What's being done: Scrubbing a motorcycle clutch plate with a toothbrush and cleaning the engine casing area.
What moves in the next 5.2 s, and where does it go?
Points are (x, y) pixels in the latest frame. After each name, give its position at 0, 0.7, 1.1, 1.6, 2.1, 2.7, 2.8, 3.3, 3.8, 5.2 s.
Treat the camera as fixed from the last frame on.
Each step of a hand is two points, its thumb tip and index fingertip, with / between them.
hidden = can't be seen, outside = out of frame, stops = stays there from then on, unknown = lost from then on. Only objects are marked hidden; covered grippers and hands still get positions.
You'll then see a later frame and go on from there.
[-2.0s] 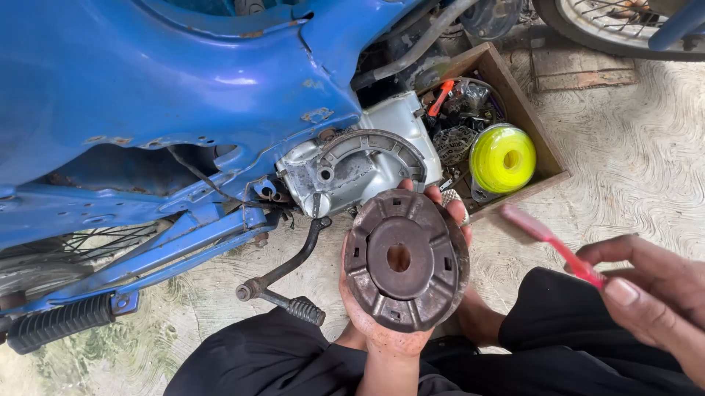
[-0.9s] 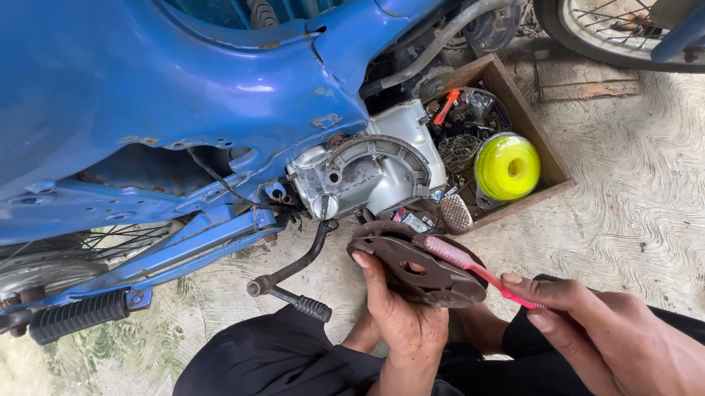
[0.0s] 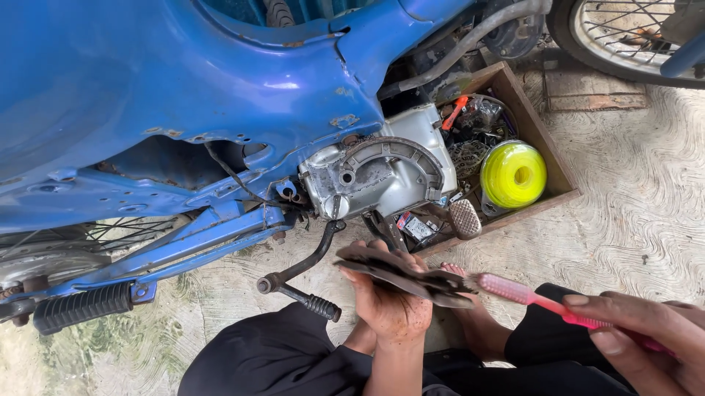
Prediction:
round metal clutch plate: (405, 277) (465, 331) (451, 338) (463, 333) (473, 323) (459, 320) (466, 321) (451, 322) (436, 320) (442, 333)
red toothbrush: (551, 306) (574, 354) (572, 345) (577, 339) (573, 343) (577, 314) (566, 331) (577, 312) (638, 310) (557, 336)
left hand: (348, 273)/(360, 243) (505, 357)/(471, 338) (483, 365)/(437, 352) (485, 345)/(470, 341) (473, 363)/(487, 333) (498, 341)/(469, 322) (464, 345)/(473, 329) (524, 312)/(463, 302) (441, 336)/(430, 327) (422, 356)/(425, 345)
right hand: (594, 335)/(585, 306) (609, 351)/(594, 340) (607, 343)/(588, 330) (604, 334)/(590, 323) (602, 339)/(588, 328) (605, 311)/(595, 300) (594, 324)/(577, 318) (601, 304)/(598, 302) (661, 302)/(628, 281) (584, 333)/(564, 303)

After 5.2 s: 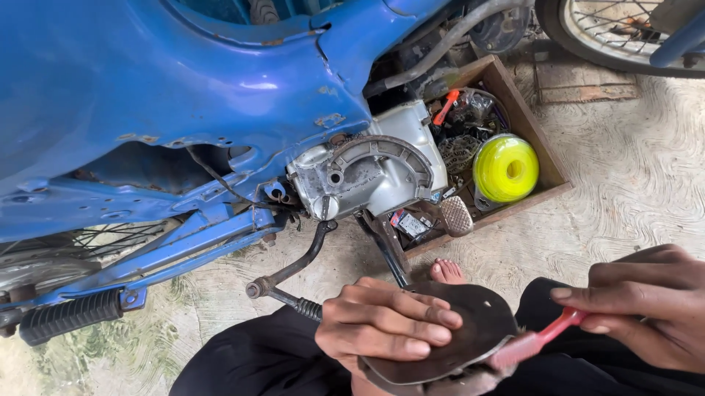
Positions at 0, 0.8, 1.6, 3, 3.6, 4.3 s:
round metal clutch plate: (438, 337) (436, 317) (418, 275) (408, 280) (468, 314) (492, 330)
red toothbrush: (554, 329) (532, 317) (540, 311) (581, 315) (626, 312) (589, 342)
left hand: (419, 361)/(421, 350) (373, 311)/(424, 314) (360, 268)/(372, 237) (351, 276)/(364, 268) (438, 371)/(476, 320) (496, 371)/(502, 347)
right hand: (581, 325)/(560, 296) (547, 312)/(529, 313) (546, 312)/(528, 321) (588, 320)/(576, 319) (630, 296)/(647, 303) (589, 335)/(621, 317)

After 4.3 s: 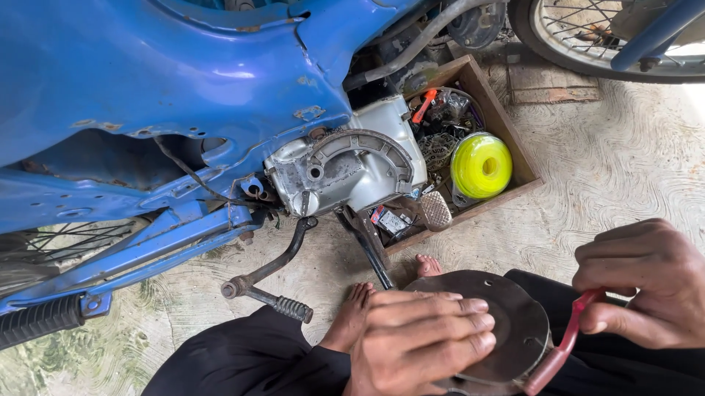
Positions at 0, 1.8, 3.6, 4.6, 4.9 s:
round metal clutch plate: (476, 328) (471, 316) (451, 286) (437, 324) (423, 316)
red toothbrush: (569, 335) (564, 319) (537, 303) (614, 310) (562, 347)
left hand: (481, 369)/(487, 344) (486, 326)/(482, 324) (382, 306)/(380, 284) (417, 309)/(425, 276) (408, 304)/(397, 275)
right hand: (569, 329)/(598, 309) (563, 312)/(605, 305) (563, 294)/(588, 308) (625, 348)/(622, 324) (568, 395)/(565, 371)

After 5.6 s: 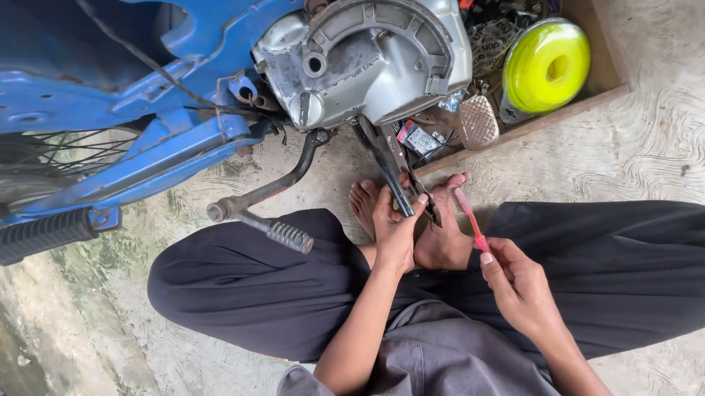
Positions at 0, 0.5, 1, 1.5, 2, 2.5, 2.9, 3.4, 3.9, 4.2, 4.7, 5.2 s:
round metal clutch plate: (424, 198) (416, 199) (427, 201) (425, 209) (436, 212) (433, 215) (430, 212) (430, 209) (430, 213) (431, 214) (432, 214) (422, 197)
red toothbrush: (474, 223) (440, 204) (466, 196) (451, 188) (460, 239) (447, 235) (438, 213) (450, 220) (446, 225) (453, 236) (450, 233) (463, 212)
left hand: (423, 201)/(408, 177) (423, 205)/(402, 189) (403, 209)/(398, 190) (438, 244)/(423, 215) (449, 245)/(434, 223) (447, 240)/(432, 228) (446, 239)/(431, 218) (448, 239)/(431, 225) (448, 241)/(434, 221) (450, 242)/(435, 226) (420, 225)/(408, 218) (436, 208)/(413, 212)
right hand: (485, 260)/(478, 250) (432, 228)/(433, 225) (446, 211)/(447, 222) (441, 210)/(440, 216) (469, 272)/(470, 244) (466, 265)/(453, 239) (454, 247)/(443, 220) (465, 256)/(457, 231) (463, 263)/(452, 231) (469, 273)/(459, 247) (469, 273)/(458, 242) (451, 245)/(466, 221)

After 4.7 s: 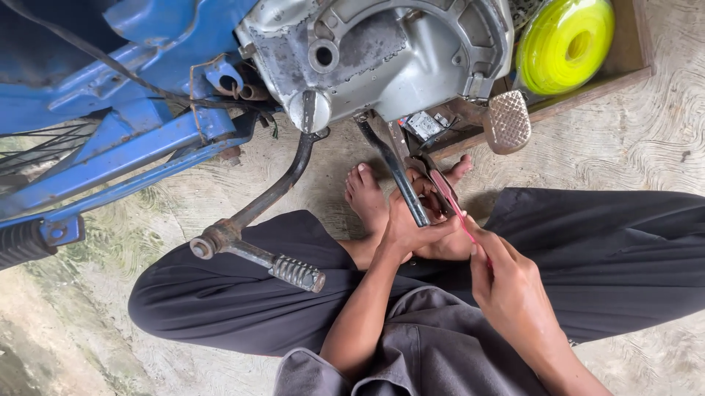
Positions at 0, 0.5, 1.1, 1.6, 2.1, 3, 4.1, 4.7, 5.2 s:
round metal clutch plate: (434, 184) (424, 168) (432, 161) (430, 152) (423, 161) (438, 178) (427, 172) (426, 171) (432, 181)
red toothbrush: (457, 212) (471, 184) (469, 165) (466, 165) (459, 176) (460, 199) (450, 197) (470, 171) (460, 179)
left hand: (421, 197)/(408, 189) (441, 181)/(413, 184) (463, 204)/(440, 176) (452, 181)/(436, 169) (434, 182)/(417, 188) (452, 207)/(430, 202) (449, 203)/(422, 198) (448, 205)/(425, 200) (401, 171)/(417, 187)
right hand: (478, 258)/(466, 223) (456, 221)/(473, 194) (461, 192)/(468, 174) (458, 192)/(464, 175) (446, 198)/(454, 179) (483, 247)/(464, 203) (475, 243)/(454, 205) (456, 211)/(468, 181) (461, 201)/(461, 182)

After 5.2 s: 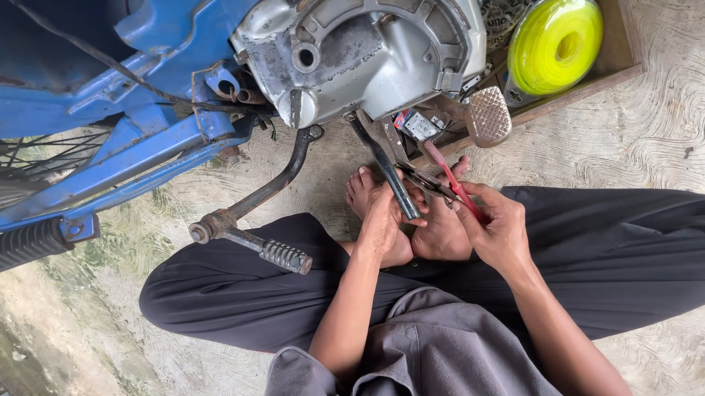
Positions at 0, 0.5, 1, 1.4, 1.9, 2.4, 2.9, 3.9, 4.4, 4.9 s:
round metal clutch plate: (427, 184) (417, 178) (404, 161) (414, 161) (418, 163) (419, 165) (420, 163) (436, 171) (429, 171) (438, 172)
red toothbrush: (454, 181) (446, 185) (442, 179) (449, 180) (459, 171) (450, 204) (445, 206) (477, 221) (462, 220) (457, 207)
left hand: (398, 175)/(414, 191) (403, 181)/(405, 174) (386, 158)/(392, 175) (387, 144)/(408, 169) (437, 194)/(418, 188) (438, 193)/(428, 188) (437, 188)/(426, 189) (444, 197)/(431, 194) (421, 161)/(429, 188) (386, 169)/(382, 173)
right hand: (455, 203)/(454, 184) (450, 208)/(449, 191) (438, 203)/(441, 185) (443, 199)/(448, 182) (457, 200)/(462, 174) (463, 227)/(449, 206) (459, 229)/(447, 213) (485, 250)/(485, 225) (473, 247)/(470, 224) (467, 233)/(461, 215)

